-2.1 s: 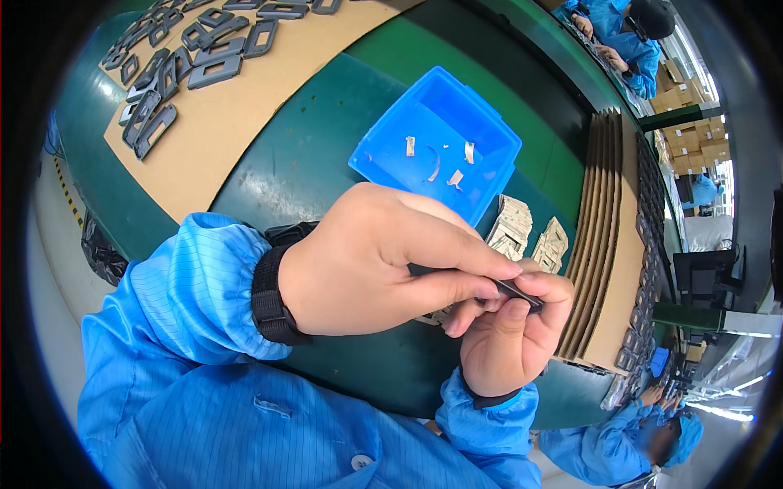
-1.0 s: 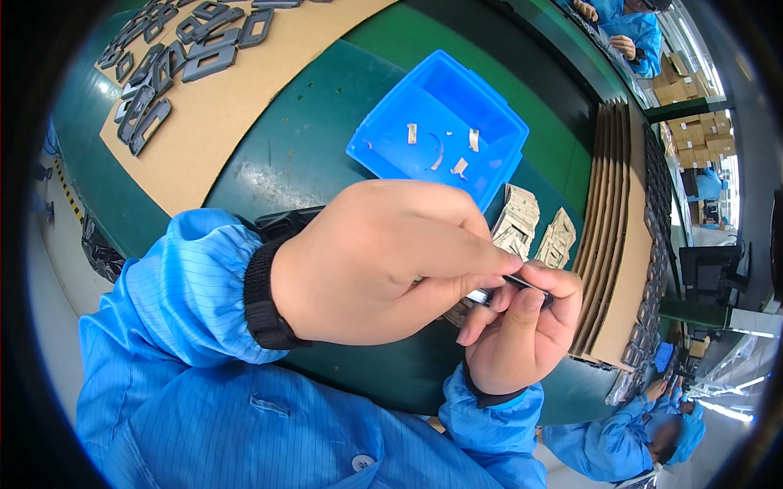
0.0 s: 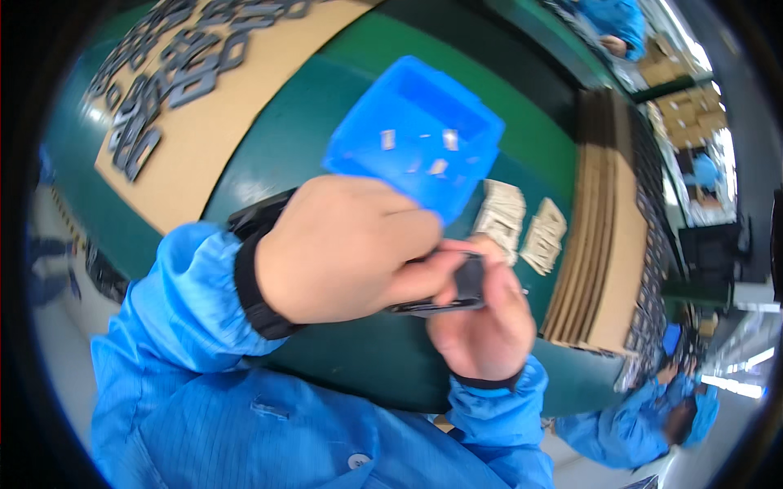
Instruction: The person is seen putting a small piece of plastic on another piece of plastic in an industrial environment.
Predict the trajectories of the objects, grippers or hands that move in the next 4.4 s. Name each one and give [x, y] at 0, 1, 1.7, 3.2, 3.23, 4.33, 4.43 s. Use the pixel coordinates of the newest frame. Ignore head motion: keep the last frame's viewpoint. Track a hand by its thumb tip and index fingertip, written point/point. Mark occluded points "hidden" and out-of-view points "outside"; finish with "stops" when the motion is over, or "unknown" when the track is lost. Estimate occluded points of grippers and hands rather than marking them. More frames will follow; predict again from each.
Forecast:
black plastic housing frame: [443, 289] [416, 201] [403, 193] [467, 268] [472, 263] [444, 260] [454, 270]
left hand: [429, 258]/[395, 256] [383, 168]/[374, 171] [365, 161]/[366, 158] [437, 287]/[442, 279] [441, 288]/[445, 281] [437, 258]/[453, 236] [433, 266]/[457, 236]
right hand: [499, 264]/[445, 237] [424, 198]/[429, 195] [392, 244]/[407, 187] [434, 287]/[456, 256] [438, 288]/[461, 256] [478, 257]/[468, 240] [480, 263]/[474, 249]

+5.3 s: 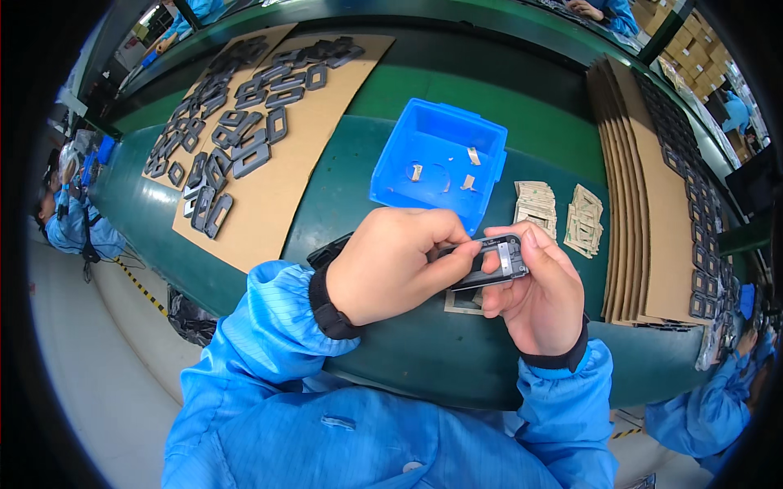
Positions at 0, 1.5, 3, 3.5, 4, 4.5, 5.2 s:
black plastic housing frame: [482, 263] [678, 237] [688, 239] stops
thin adhesive gasket with tan backing: [465, 301] [465, 301] [465, 301] [446, 328] [462, 221] [480, 241] [463, 247]
left hand: [464, 254]/[459, 254] [479, 300]/[478, 294] [452, 301]/[453, 293] [437, 299]/[440, 295] [434, 210]/[450, 191] [462, 232]/[464, 223] [436, 223]/[448, 213]
right hand: [534, 231]/[494, 233] [679, 259]/[679, 239] [512, 195]/[505, 188] [484, 202]/[484, 204] [474, 202]/[464, 201] [489, 223]/[479, 213] [452, 206]/[447, 218]

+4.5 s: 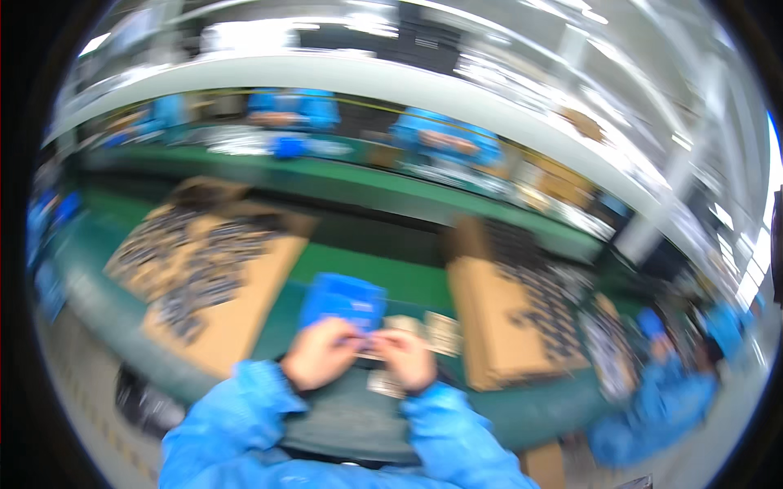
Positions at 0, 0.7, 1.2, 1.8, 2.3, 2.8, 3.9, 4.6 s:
thin adhesive gasket with tan backing: [368, 347] [351, 349] [339, 356] [369, 347] [369, 339] [381, 352] [395, 338] hidden
left hand: [358, 345]/[359, 340] [342, 340]/[348, 333] [329, 342]/[331, 338] [360, 353]/[363, 331] [355, 339]/[354, 335] [372, 346]/[371, 341] [349, 314]/[349, 308] [368, 332]/[371, 311]
right hand: [375, 342]/[369, 338] [351, 333]/[349, 341] [342, 338]/[338, 344] [380, 343]/[376, 343] [379, 346]/[378, 340] [387, 340]/[385, 339] [404, 325]/[401, 321] [389, 328]/[385, 333]

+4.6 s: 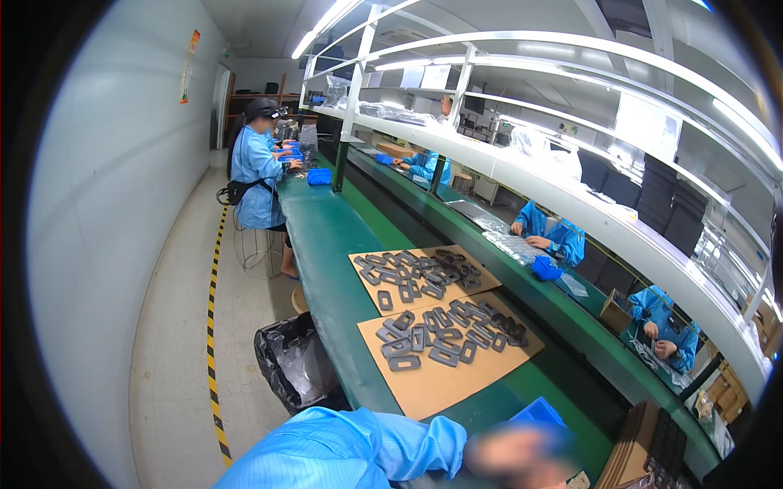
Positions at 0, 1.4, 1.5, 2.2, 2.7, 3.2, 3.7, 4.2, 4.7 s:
thin adhesive gasket with tan backing: hidden [535, 464] [535, 464] [528, 476] [526, 467] [524, 453] [514, 476] [522, 475] [523, 474]
left hand: [534, 458]/[548, 444] [526, 459]/[536, 455] [525, 460]/[536, 455] [527, 470]/[534, 467] [515, 464]/[533, 462] [520, 439]/[525, 440] [517, 465]/[525, 461] [511, 469]/[526, 467] [523, 460]/[527, 458]
right hand: [544, 464]/[537, 466] [536, 468]/[541, 463] [535, 468]/[540, 463] [530, 479]/[536, 479] [528, 476]/[536, 475] [536, 470]/[541, 464] [519, 479]/[531, 467] [517, 483]/[530, 477] [530, 482]/[534, 476]

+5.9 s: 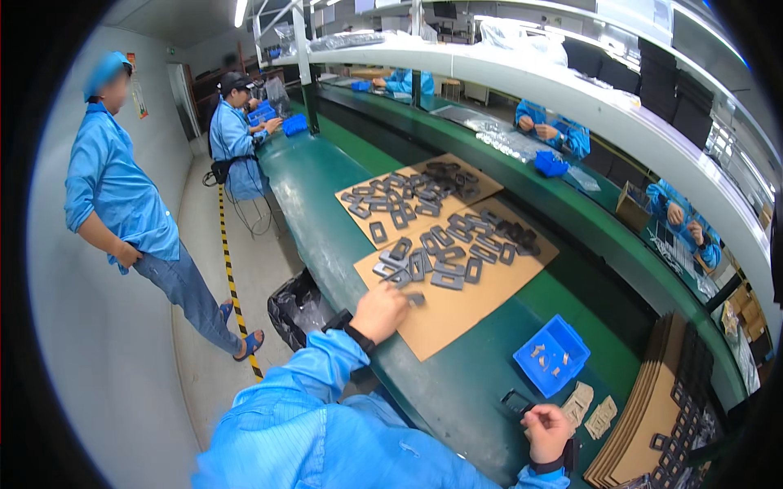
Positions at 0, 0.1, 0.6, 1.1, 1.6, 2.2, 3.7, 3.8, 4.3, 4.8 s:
black plastic housing frame: [411, 298] [439, 331] [489, 416] [474, 413] [473, 413] [473, 411] [466, 408] [467, 405] [475, 404] [554, 379]
thin adhesive gasket with tan backing: [516, 402] [508, 411] [476, 408] [473, 412] [473, 413] [473, 412] [467, 407] [468, 404] [508, 395] [554, 380]
left hand: [406, 313]/[406, 309] [428, 343]/[432, 340] [449, 413]/[461, 377] [455, 418]/[469, 401] [454, 418]/[469, 405] [445, 410]/[465, 409] [464, 389]/[471, 384] [467, 386]/[470, 382] [467, 399]/[478, 387] [543, 375]/[552, 355]
right hand: [526, 416]/[531, 412] [519, 422]/[524, 418] [496, 429]/[499, 425] [487, 421]/[489, 421] [484, 420]/[487, 420] [482, 415]/[485, 416] [481, 395]/[484, 401] [481, 391]/[485, 398] [486, 399]/[490, 394] [549, 385]/[564, 365]

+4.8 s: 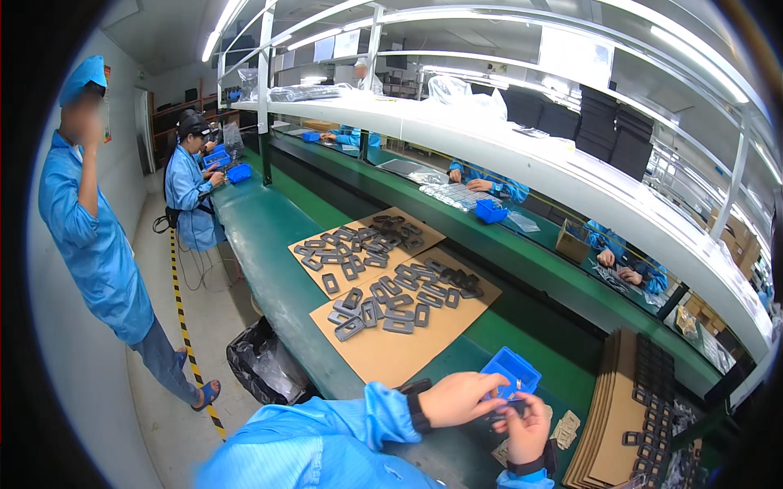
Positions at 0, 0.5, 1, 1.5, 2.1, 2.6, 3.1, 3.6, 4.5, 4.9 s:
black plastic housing frame: [510, 406] [514, 420] [512, 413] [507, 414] [519, 413] [512, 417] [517, 421] [518, 424] [507, 426] [503, 427]
thin adhesive gasket with tan backing: [510, 406] [512, 409] [513, 413] [510, 413] [519, 413] [514, 416] [517, 421] [518, 424] [507, 426] [503, 427]
left hand: [498, 403]/[505, 384] [508, 411]/[509, 409] [500, 406]/[503, 395] [498, 403]/[501, 397] [489, 380]/[492, 375] [505, 420]/[515, 407] [503, 424]/[515, 411] unknown
right hand: [507, 412]/[518, 392] [529, 417]/[529, 412] [507, 430]/[516, 423] [496, 435]/[513, 421] [525, 424]/[533, 414] [527, 423]/[520, 417] [519, 425]/[520, 418] [517, 426]/[520, 419] [528, 422]/[520, 419] [537, 421]/[512, 416]

